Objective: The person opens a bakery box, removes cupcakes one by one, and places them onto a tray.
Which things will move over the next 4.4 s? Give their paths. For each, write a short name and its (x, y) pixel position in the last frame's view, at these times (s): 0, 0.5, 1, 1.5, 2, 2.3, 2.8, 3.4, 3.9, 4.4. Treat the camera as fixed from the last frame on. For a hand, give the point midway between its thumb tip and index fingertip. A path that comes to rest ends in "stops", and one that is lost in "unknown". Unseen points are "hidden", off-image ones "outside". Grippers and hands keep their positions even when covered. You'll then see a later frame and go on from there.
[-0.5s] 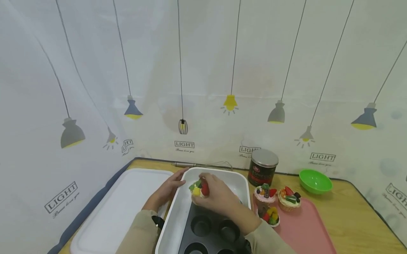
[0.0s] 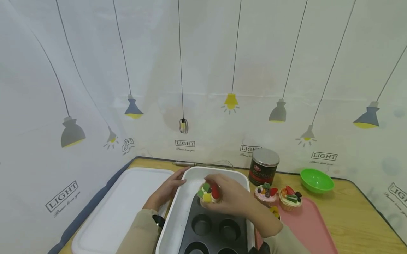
cream cupcake with strawberry, yellow and green fruit: (209, 193) (224, 196) (239, 198) (284, 199) (295, 211) (295, 216) (294, 218) stops
right hand: (204, 188) (218, 190) (232, 193) (273, 193) (285, 203) (285, 209) (285, 212) (286, 213) (286, 212) (273, 203)

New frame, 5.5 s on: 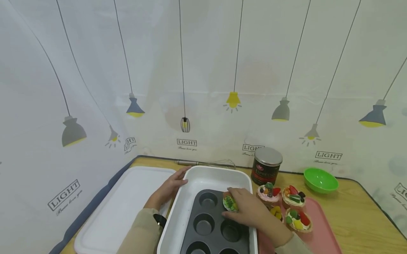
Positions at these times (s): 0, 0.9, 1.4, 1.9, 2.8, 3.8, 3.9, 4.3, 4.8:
cupcake with yellow fruit, green sprinkles and brown biscuit: (231, 202) (231, 202) (230, 201) (229, 201) (231, 195) (259, 198) (263, 201) (279, 222) (278, 242)
right hand: (224, 198) (225, 198) (224, 198) (224, 197) (225, 191) (250, 193) (254, 197) (268, 219) (269, 237)

